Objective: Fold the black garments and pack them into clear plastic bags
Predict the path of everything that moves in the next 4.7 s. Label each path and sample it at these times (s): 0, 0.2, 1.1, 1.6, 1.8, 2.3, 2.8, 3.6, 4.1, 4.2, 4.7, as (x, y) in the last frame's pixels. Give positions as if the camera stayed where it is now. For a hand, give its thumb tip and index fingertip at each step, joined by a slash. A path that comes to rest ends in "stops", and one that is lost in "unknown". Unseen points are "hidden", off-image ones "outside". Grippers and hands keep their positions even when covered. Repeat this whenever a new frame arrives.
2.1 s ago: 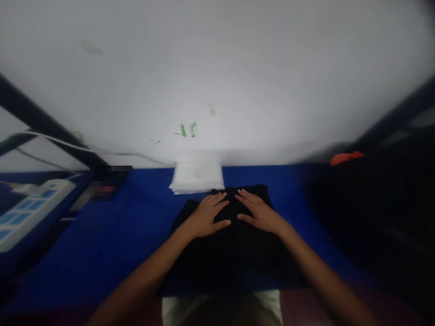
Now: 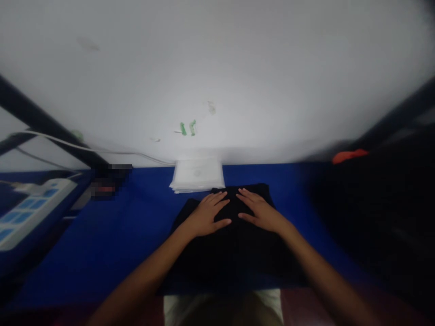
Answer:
black garment: (232, 242) (232, 242) (232, 242) (232, 242) (232, 242) (232, 242) (232, 242) (233, 219) (238, 211) (236, 212) (228, 220)

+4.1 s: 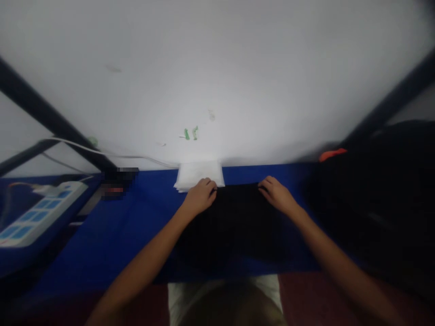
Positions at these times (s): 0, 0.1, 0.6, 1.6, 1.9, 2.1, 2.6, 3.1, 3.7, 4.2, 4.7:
black garment: (237, 206) (235, 207) (227, 214) (251, 210) (264, 208) (245, 207) (245, 210) (242, 210) (240, 215) (235, 212) (233, 215)
frosted plastic bag with logo: (199, 174) (199, 174) (199, 174) (199, 174) (199, 174) (199, 174) (202, 174) (203, 225) (220, 205) (222, 204) (224, 208)
left hand: (214, 193)/(216, 191) (213, 202)/(216, 201) (181, 223)/(175, 214) (251, 217)/(245, 195) (263, 217)/(263, 193) (229, 191)/(229, 182) (194, 183)/(199, 174) (227, 213)/(216, 219) (232, 239)/(224, 238) (227, 237)/(228, 238) (233, 245)/(234, 245)
right hand: (261, 189)/(258, 189) (268, 199)/(263, 199) (269, 219)/(267, 221) (287, 211)/(277, 205) (268, 232)/(251, 209) (252, 221)/(243, 203) (254, 217)/(248, 202) (244, 215)/(242, 202) (234, 216)/(232, 207) (230, 204)/(229, 191) (227, 214)/(225, 195)

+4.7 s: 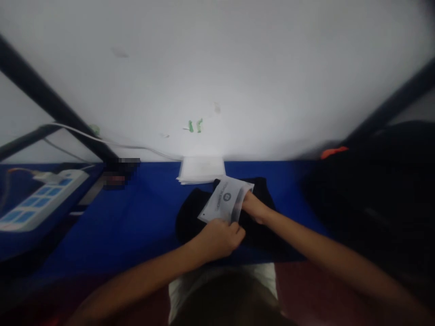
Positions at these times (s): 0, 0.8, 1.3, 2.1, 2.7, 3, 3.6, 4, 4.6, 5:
black garment: (235, 207) (234, 206) (243, 198) (242, 191) (245, 192) hidden hidden hidden hidden hidden
frosted plastic bag with logo: (226, 200) (232, 203) (243, 197) (237, 187) (240, 187) (238, 187) (234, 188) (247, 167) stops
left hand: (234, 235)/(236, 235) (223, 190)/(225, 188) (228, 200)/(232, 194) (229, 199)/(224, 212) (234, 202)/(224, 212) (233, 200)/(221, 208) (231, 203)/(219, 213) (234, 206)/(227, 218) (241, 218)/(234, 224) (211, 257)/(220, 223)
right hand: (229, 205)/(228, 188) (240, 194)/(233, 194) (246, 184)/(236, 188) (241, 196)/(240, 195) (239, 211)/(236, 209) (251, 197)/(249, 198) (247, 199)/(242, 185) (253, 172)/(246, 166) (237, 179)/(234, 167) (236, 236)/(228, 210)

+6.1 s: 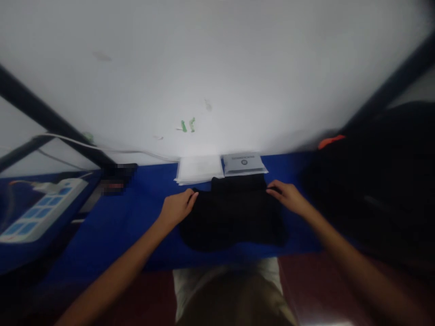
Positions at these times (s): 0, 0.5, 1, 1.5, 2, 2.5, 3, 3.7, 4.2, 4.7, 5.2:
black garment: (232, 206) (237, 197) (239, 198) (228, 202) (222, 203) (237, 197) (255, 201) (235, 186) (243, 196) (234, 191) (237, 196)
frosted plastic bag with logo: (200, 168) (200, 168) (200, 168) (200, 168) (200, 168) (200, 168) (200, 168) (200, 168) (202, 168) (197, 193) (201, 220)
left hand: (196, 195)/(191, 198) (217, 182)/(217, 179) (214, 218)/(219, 217) (180, 211)/(178, 202) (185, 205)/(181, 197) (225, 196)/(223, 191) (244, 208)/(238, 187) (225, 178)/(220, 169) (197, 176)/(200, 176) (209, 190)/(206, 193) (224, 200)/(212, 207)
right hand: (268, 192)/(268, 192) (259, 179)/(255, 176) (279, 212)/(270, 212) (264, 210)/(262, 209) (244, 211)/(242, 208) (256, 199)/(244, 195) (284, 204)/(277, 201) (242, 210)/(233, 188) (247, 215)/(242, 196) (249, 206)/(245, 192) (244, 212)/(241, 202)

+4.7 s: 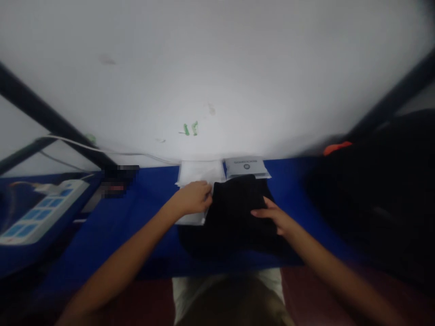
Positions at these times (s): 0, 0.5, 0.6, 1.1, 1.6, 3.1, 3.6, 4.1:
black garment: (238, 203) (240, 207) (241, 207) (240, 213) (238, 214) hidden (244, 204) (247, 203)
frosted plastic bag with logo: (198, 199) (202, 228) (202, 227) (217, 211) (218, 209) (242, 207) (240, 200) (243, 199)
left hand: (210, 196)/(207, 199) (226, 207)/(213, 214) (228, 209)/(213, 213) (236, 229)/(226, 230) (238, 243)/(233, 237) (229, 209)/(231, 202) (230, 210)/(227, 215) (237, 212)/(234, 223)
right hand: (251, 214)/(247, 199) (246, 220)/(243, 209) (247, 221)/(241, 208) (238, 221)/(231, 208) (238, 202)/(235, 192) unknown

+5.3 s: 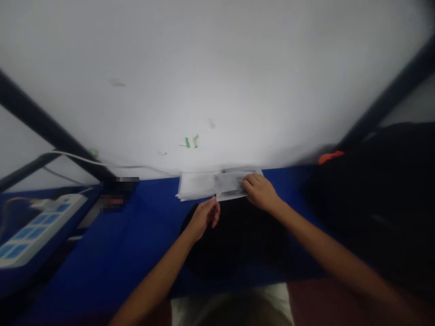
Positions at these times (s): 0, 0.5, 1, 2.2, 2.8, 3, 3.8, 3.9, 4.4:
black garment: (236, 235) (236, 235) (236, 235) (237, 238) (236, 235) (236, 233) (239, 217) stops
frosted plastic bag with logo: (237, 184) (245, 177) stops
left hand: (216, 199)/(219, 212) (225, 208)/(222, 216) (227, 212)/(224, 219) (194, 280)/(207, 272) (197, 274)/(202, 272) (193, 270)/(202, 267) (212, 203)/(210, 201) (219, 200)/(215, 197) (214, 205)/(217, 202)
right hand: (247, 190)/(242, 188) (239, 189)/(237, 172) (235, 192)/(234, 176) (289, 264)/(285, 264) (285, 234)/(284, 235) (285, 232)/(285, 233) (263, 198)/(261, 189) (263, 195)/(259, 189) (272, 201)/(267, 200)

